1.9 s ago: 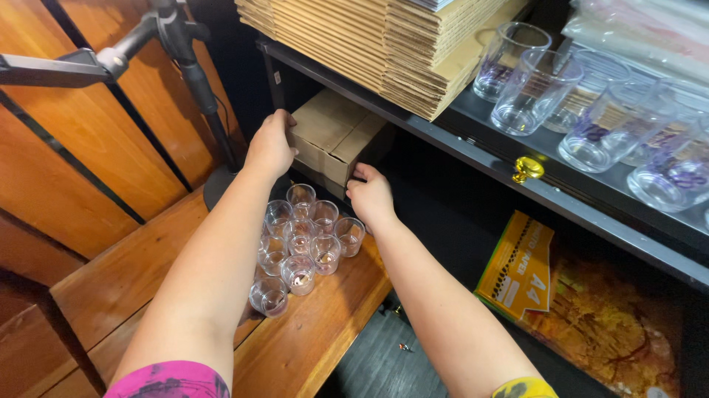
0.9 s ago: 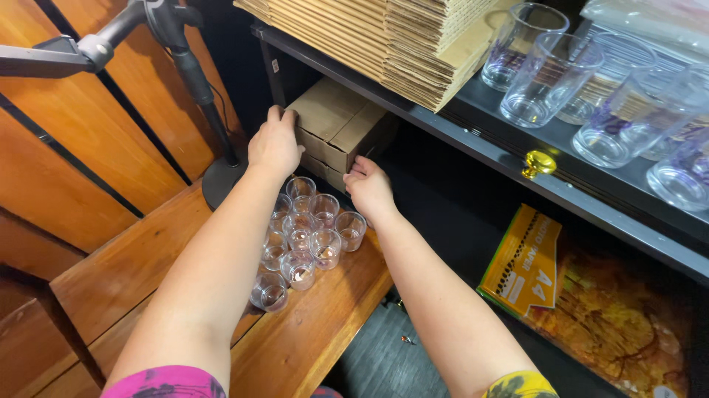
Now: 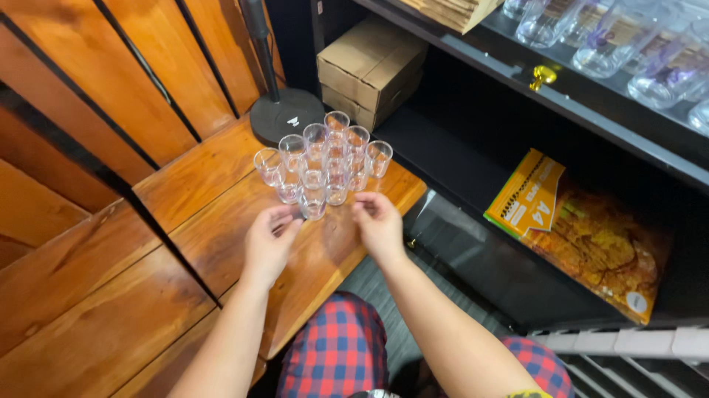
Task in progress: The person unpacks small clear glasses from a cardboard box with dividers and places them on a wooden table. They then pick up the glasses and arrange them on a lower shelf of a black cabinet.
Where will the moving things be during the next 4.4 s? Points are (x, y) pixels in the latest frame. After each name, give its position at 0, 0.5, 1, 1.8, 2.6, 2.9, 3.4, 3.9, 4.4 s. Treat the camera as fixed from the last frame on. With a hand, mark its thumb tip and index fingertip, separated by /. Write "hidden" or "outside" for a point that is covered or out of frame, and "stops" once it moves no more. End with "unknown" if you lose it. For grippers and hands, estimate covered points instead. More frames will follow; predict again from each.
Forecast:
small clear glass: (314, 201) (311, 204) (318, 215) (540, 259) (653, 285) (662, 284) (655, 283) (667, 288) (664, 290)
left hand: (300, 221)/(287, 208) (312, 225)/(293, 203) (319, 234)/(303, 215) (525, 275)/(531, 249) (658, 296)/(641, 271) (671, 301)/(650, 275) (666, 301)/(650, 276) (662, 299)/(637, 265) (522, 274)/(518, 255)
right hand: (356, 205)/(356, 195) (313, 228)/(323, 203) (319, 237)/(329, 215) (525, 275)/(554, 262) (641, 295)/(670, 295) (637, 303)/(668, 303) (634, 302)/(662, 304) (632, 302)/(657, 305) (516, 280)/(527, 261)

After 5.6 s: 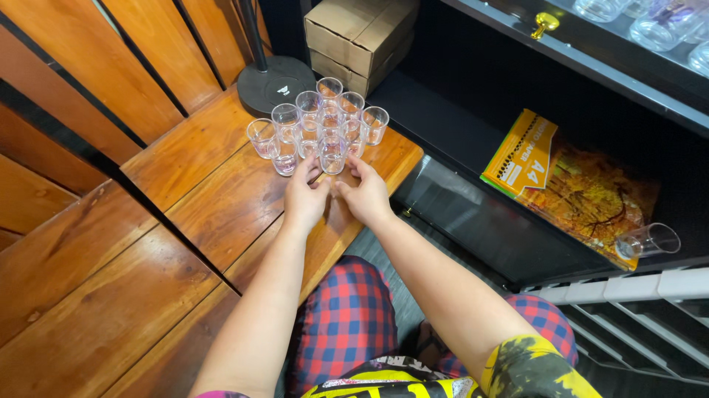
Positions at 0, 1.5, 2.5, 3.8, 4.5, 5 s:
small clear glass: (331, 156) (458, 199) (595, 207) (626, 209) stops
left hand: (330, 179)/(315, 155) (459, 220)/(445, 195) (601, 224)/(584, 203) (610, 223)/(600, 208) (515, 229)/(511, 214) (416, 228)/(406, 209)
right hand: (336, 186)/(349, 156) (456, 220)/(473, 202) (592, 228)/(611, 219) (588, 236)/(610, 225) (504, 234)/(516, 213) (403, 228)/(406, 207)

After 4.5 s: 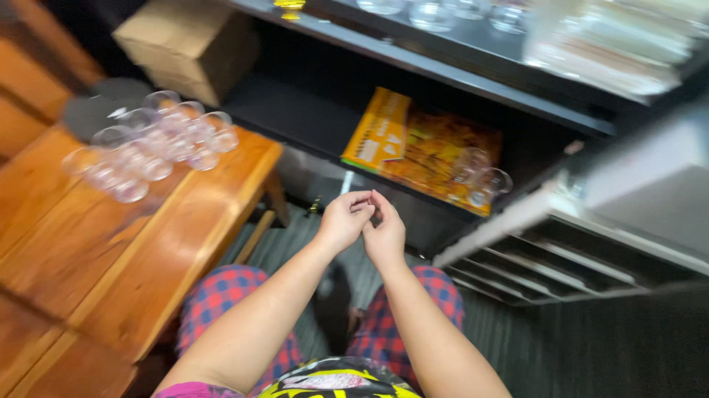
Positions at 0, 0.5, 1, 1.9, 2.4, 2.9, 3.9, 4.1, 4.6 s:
small clear glass: (124, 185) (124, 185) (124, 185) (129, 189) (135, 199) (194, 190) (424, 176) (437, 170) (448, 168)
left hand: (375, 208)/(372, 194) (271, 231)/(264, 213) (156, 213)/(155, 203) (127, 206)/(114, 194) (145, 216)/(123, 196) (200, 213)/(179, 188) (418, 194)/(414, 171) (431, 187)/(426, 165) (440, 184)/(437, 161)
right hand: (367, 215)/(374, 192) (259, 234)/(258, 212) (151, 233)/(144, 201) (135, 214)/(144, 189) (140, 217)/(144, 192) (199, 212)/(207, 185) (420, 196)/(437, 181) (432, 190)/(447, 178) (441, 186)/(458, 175)

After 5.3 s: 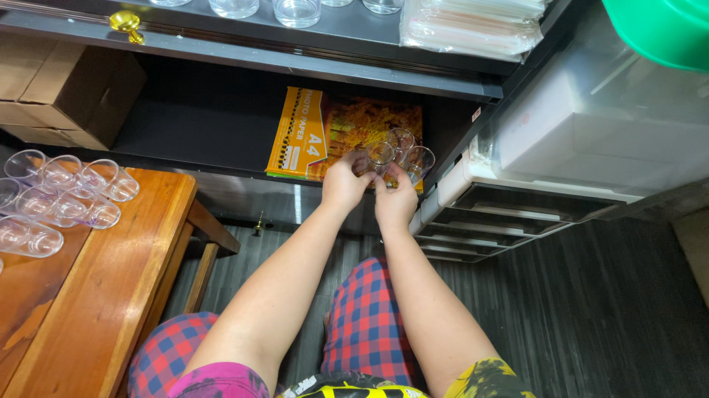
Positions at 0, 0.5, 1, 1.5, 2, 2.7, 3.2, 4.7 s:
small clear glass: (96, 210) (96, 210) (96, 210) (96, 210) (96, 210) (94, 213) (169, 205) (340, 154)
left hand: (374, 174)/(364, 156) (368, 186)/(351, 165) (298, 229)/(293, 208) (189, 258)/(184, 236) (91, 236)/(75, 228) (107, 228)/(74, 223) (185, 219)/(156, 210) (342, 172)/(330, 159)
right hand: (377, 177)/(391, 165) (380, 186)/(388, 178) (297, 215)/(296, 208) (188, 243)/(182, 238) (117, 224)/(114, 211) (109, 231)/(108, 209) (178, 223)/(181, 204) (340, 191)/(351, 168)

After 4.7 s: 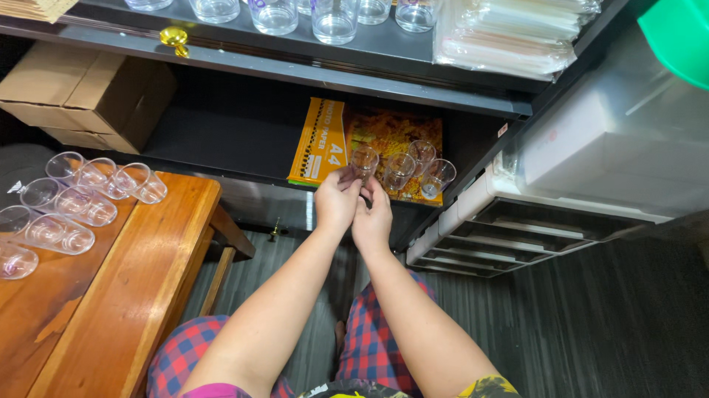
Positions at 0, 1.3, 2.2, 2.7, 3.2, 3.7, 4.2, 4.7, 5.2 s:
small clear glass: (362, 164) (379, 151) stops
small clear glass: (142, 184) (142, 184) (142, 184) (142, 184) (139, 182) (142, 181) (161, 188) (263, 190) (336, 171)
left hand: (363, 181)/(352, 168) (370, 174)/(368, 160) (205, 235)/(199, 225) (137, 225)/(127, 217) (145, 209)/(123, 195) (146, 206)/(125, 189) (166, 214)/(142, 196) (263, 218)/(247, 195) (332, 196)/(321, 172)
right hand: (361, 200)/(372, 177) (367, 190)/(376, 168) (246, 244)/(241, 238) (177, 236)/(172, 227) (153, 206)/(160, 178) (148, 202)/(153, 178) (160, 207)/(172, 182) (264, 210)/(282, 187) (336, 188)/(351, 172)

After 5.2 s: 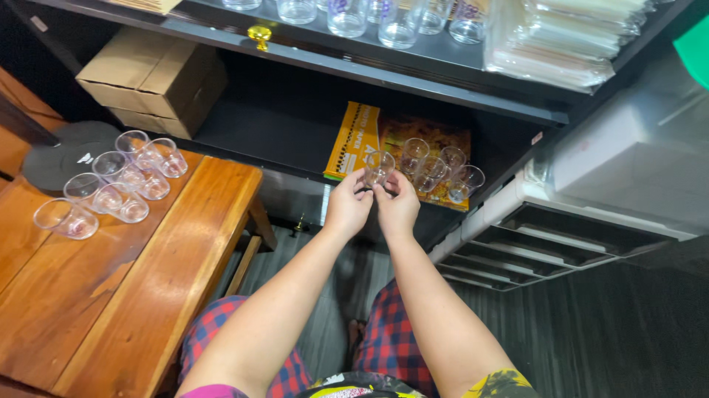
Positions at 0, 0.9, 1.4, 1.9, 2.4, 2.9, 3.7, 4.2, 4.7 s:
small clear glass: (378, 169) (396, 164) (396, 163) (392, 168) stops
small clear glass: (122, 203) (122, 203) (122, 203) (122, 203) (122, 203) (122, 203) (124, 209) (144, 208) (254, 190)
left hand: (375, 191)/(365, 168) (391, 181)/(384, 164) (393, 185)/(382, 164) (345, 205)/(339, 189) (233, 225)/(228, 212) (119, 228)/(100, 218) (136, 225)/(109, 212) (155, 224)/(127, 214) (263, 205)/(242, 189)
right hand: (375, 186)/(391, 171) (390, 181)/(407, 166) (393, 186)/(410, 172) (349, 199)/(352, 188) (269, 231)/(266, 225) (182, 219)/(179, 208) (131, 230)/(134, 200) (159, 231)/(162, 201) (259, 214)/(269, 189)

